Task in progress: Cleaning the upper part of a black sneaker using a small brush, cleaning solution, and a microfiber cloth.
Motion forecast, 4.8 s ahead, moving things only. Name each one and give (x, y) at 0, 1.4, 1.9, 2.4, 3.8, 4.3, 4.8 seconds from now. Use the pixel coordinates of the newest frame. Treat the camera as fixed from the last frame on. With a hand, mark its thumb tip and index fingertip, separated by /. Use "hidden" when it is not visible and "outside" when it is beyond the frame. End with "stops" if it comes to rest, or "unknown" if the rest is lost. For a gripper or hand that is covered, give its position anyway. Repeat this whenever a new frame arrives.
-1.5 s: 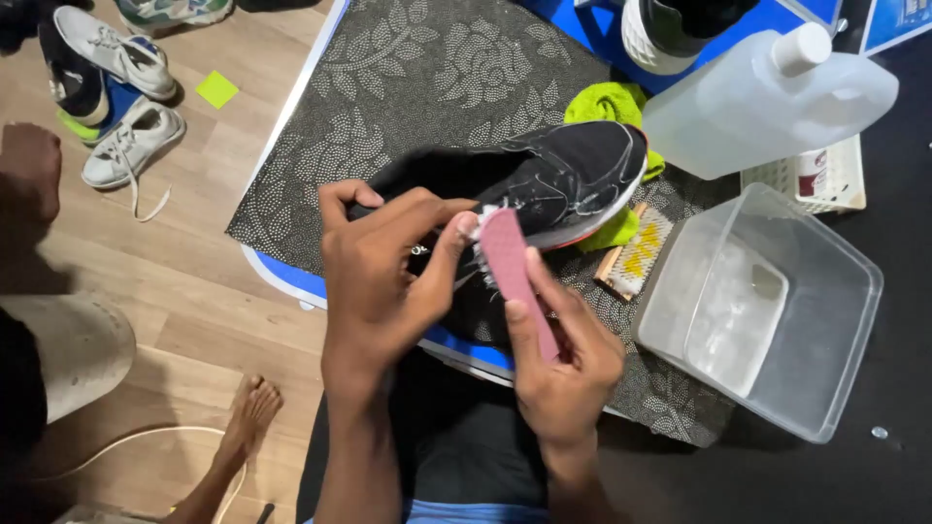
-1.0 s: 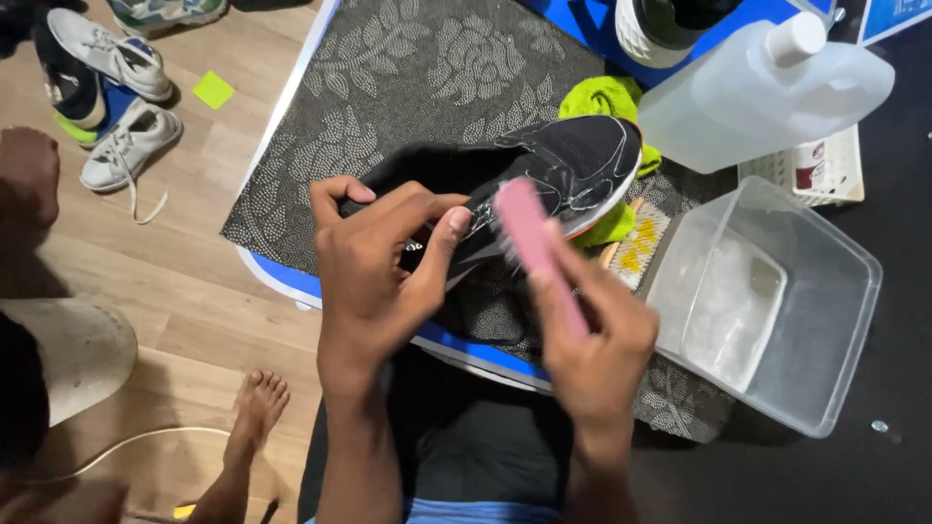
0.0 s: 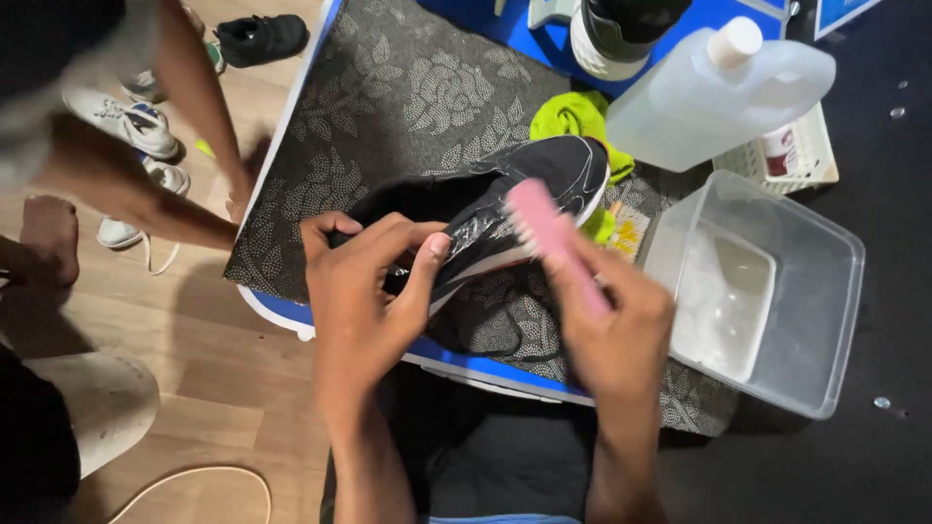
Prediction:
black sneaker: (466, 211) (478, 247) (481, 241) (489, 238) (498, 226) (497, 230) (494, 233)
pink scrub brush: (553, 243) (787, 323) (807, 336) (789, 395) (565, 285) (567, 286) (521, 336)
left hand: (440, 232)/(450, 250) (517, 290)/(527, 254) (499, 244)/(504, 196) (508, 219)/(518, 197) (516, 207)/(523, 194) stops
right hand: (555, 260)/(574, 225) (782, 345)/(816, 309) (808, 356)/(828, 321) (787, 407)/(811, 383) (566, 303)/(578, 272) (567, 303)/(572, 276) (523, 356)/(528, 332)

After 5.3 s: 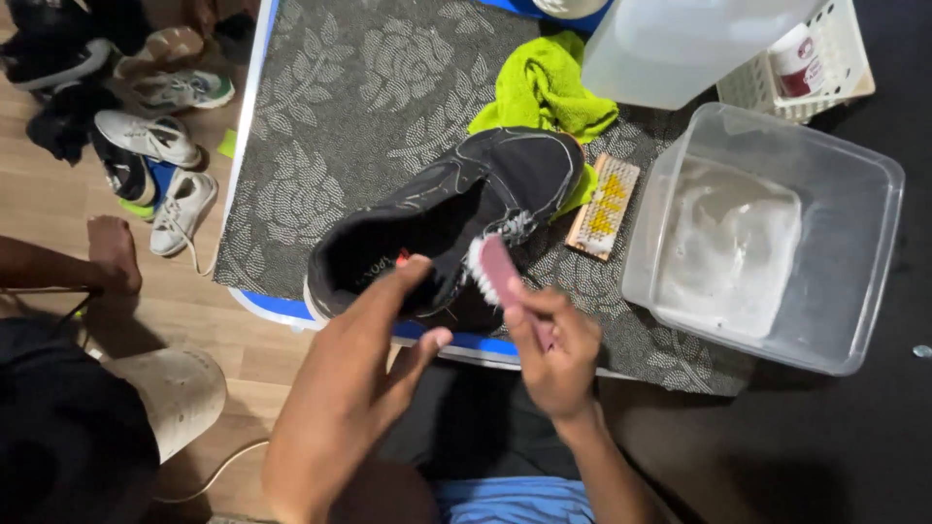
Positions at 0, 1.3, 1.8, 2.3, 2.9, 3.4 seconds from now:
black sneaker: (444, 221) (432, 217) stops
pink scrub brush: (508, 288) (492, 290) (469, 306) (452, 321) (469, 296) (487, 289)
left hand: (443, 341)/(428, 266) (384, 326)/(425, 233) (386, 315)/(424, 228) (424, 319)/(418, 219) (396, 315)/(418, 215) (393, 322)/(419, 217)
right hand: (513, 310)/(514, 292) (494, 307)/(501, 292) (479, 326)/(485, 326) (457, 340)/(459, 325) (474, 315)/(481, 308) (493, 313)/(502, 311)

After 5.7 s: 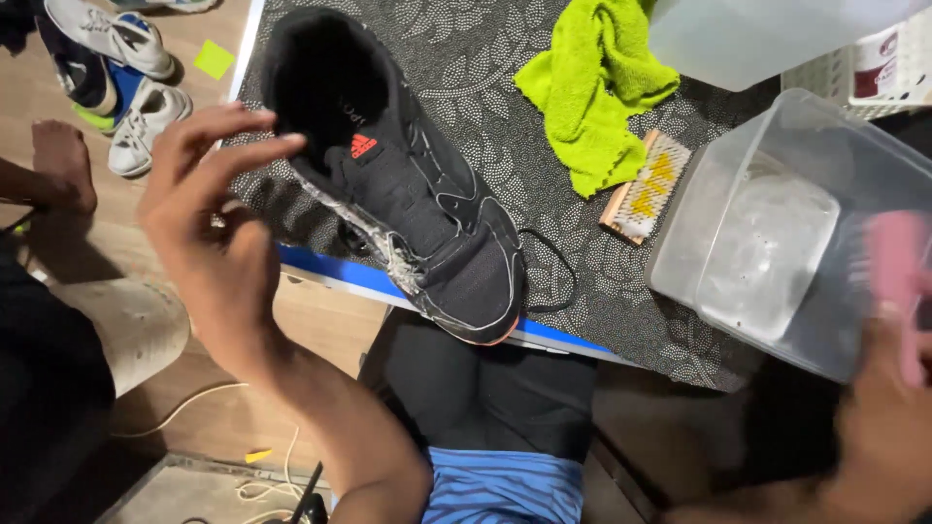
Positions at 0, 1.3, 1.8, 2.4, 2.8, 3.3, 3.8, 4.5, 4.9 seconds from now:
black sneaker: (396, 182) (388, 203) (408, 180) stops
pink scrub brush: (899, 288) (836, 344) (844, 354) (652, 294) (640, 262) (602, 283) (578, 293) (628, 272) (582, 291)
left hand: (239, 224)/(291, 134) (272, 185)/(259, 164) (297, 150)/(300, 146) (284, 114)/(294, 129) (286, 112)/(291, 141) (282, 109)/(292, 138) (285, 109)/(296, 138) (288, 105)/(294, 132) (287, 104)/(294, 124)
right hand: (884, 308)/(913, 285) (839, 350)/(866, 332) (853, 355)/(879, 342) (650, 311)/(686, 274) (640, 279)/(669, 249) (607, 296)/(631, 271) (581, 314)/(607, 278) (624, 290)/(656, 263) (585, 315)/(611, 290)

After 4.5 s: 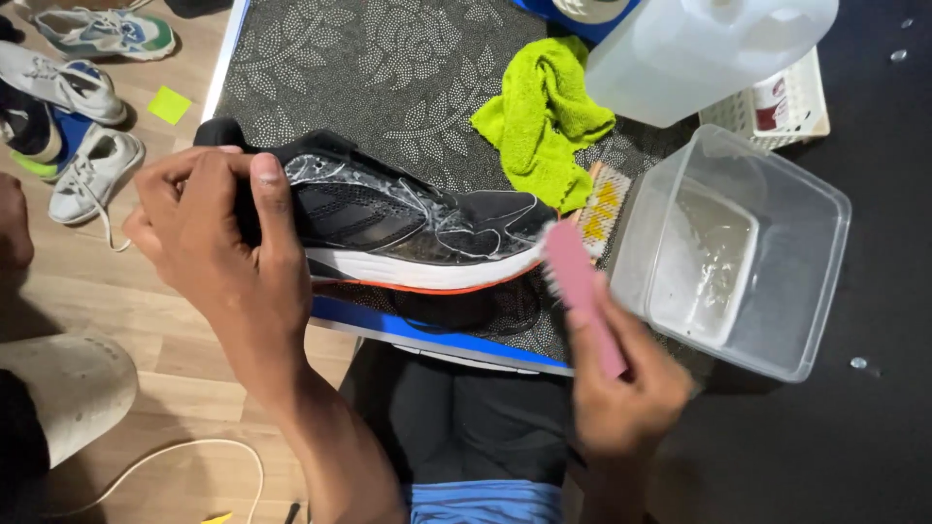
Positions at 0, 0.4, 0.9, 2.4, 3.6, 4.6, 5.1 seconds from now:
black sneaker: (371, 215) (374, 216) (366, 217) (285, 183) (292, 188) (292, 195) (290, 184)
pink scrub brush: (582, 294) (543, 314) (557, 295) (540, 159) (518, 208) (521, 263) (519, 243)
left hand: (263, 158)/(267, 181) (262, 156)/(266, 173) (260, 158)/(253, 178) (178, 186)/(196, 197) (177, 193)/(207, 207) (218, 225)/(264, 222) (254, 221)/(295, 227)
right hand: (580, 311)/(606, 285) (547, 336)/(569, 311) (559, 314)/(579, 287) (648, 126)/(591, 130) (541, 215)/(542, 205) (523, 297)/(547, 265) (521, 275)/(542, 248)

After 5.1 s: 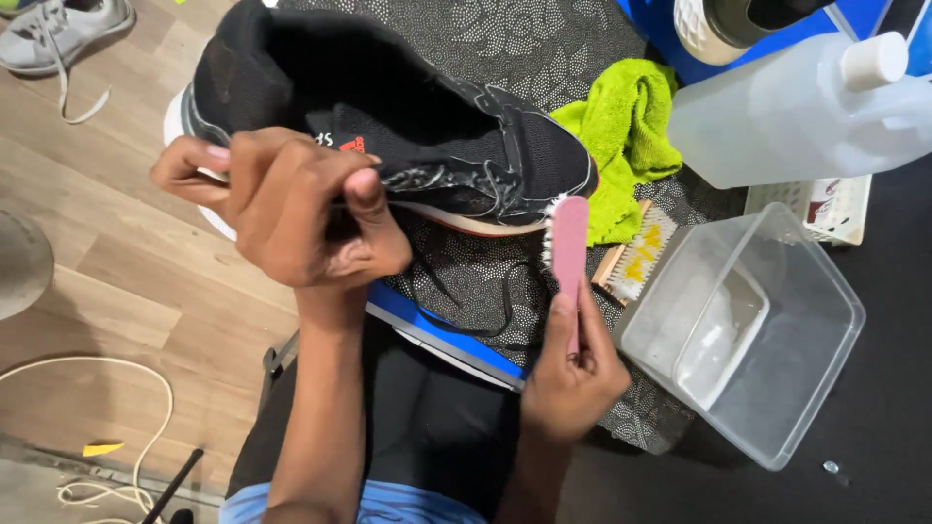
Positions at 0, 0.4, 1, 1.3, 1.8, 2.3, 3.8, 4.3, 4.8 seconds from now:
black sneaker: (386, 131) (390, 127) (405, 131) (401, 131) (403, 131) (408, 134) (327, 172) stops
pink scrub brush: (568, 265) (529, 273) (553, 270) (564, 272) (584, 268) (587, 267) (520, 316) (525, 317) (525, 323)
left hand: (338, 163)/(366, 181) (342, 158)/(362, 186) (338, 153)/(349, 185) (335, 153)/(347, 185) (323, 153)/(334, 186) (327, 151)/(335, 178) (183, 111)/(200, 173) (178, 109)/(190, 178) (178, 110)/(182, 180)
right hand: (562, 300)/(589, 277) (529, 309)/(558, 278) (552, 307)/(583, 277) (561, 306)/(596, 277) (585, 300)/(614, 280) (591, 293)/(618, 272) (531, 334)/(547, 304) (536, 336)/(548, 313) (537, 343)/(549, 317)

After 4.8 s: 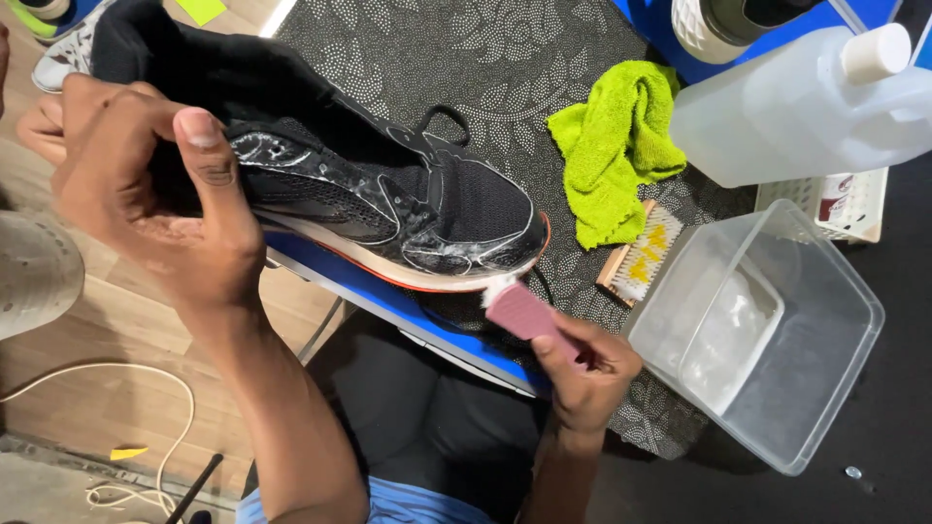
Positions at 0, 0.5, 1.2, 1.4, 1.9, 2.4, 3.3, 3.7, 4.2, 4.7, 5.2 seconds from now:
black sneaker: (328, 166) (326, 166) (324, 164) (325, 164) (326, 164) (321, 166) (299, 189) (333, 191) (479, 196) (471, 208) (489, 89)
pink scrub brush: (532, 319) (531, 322) (538, 312) (552, 305) (554, 305) (553, 307) (551, 312) (565, 268) (612, 277) (611, 298) (617, 218)
left hand: (192, 107)/(197, 176) (193, 102)/(200, 172) (198, 106)/(209, 169) (197, 103)/(211, 172) (201, 103)/(213, 167) (196, 104)/(208, 167) (141, 150)/(182, 176) (153, 158)/(223, 177) (404, 146)/(401, 193) (404, 241)/(429, 202) (438, 106)/(434, 23)
right hand: (544, 339)/(555, 313) (545, 340)/(557, 315) (552, 337)/(562, 312) (566, 328)/(580, 302) (566, 330)/(581, 302) (562, 331)/(583, 305) (559, 329)/(577, 306) (560, 307)/(553, 331) (589, 321)/(583, 323) (605, 316)/(567, 303) (567, 240)/(576, 260)

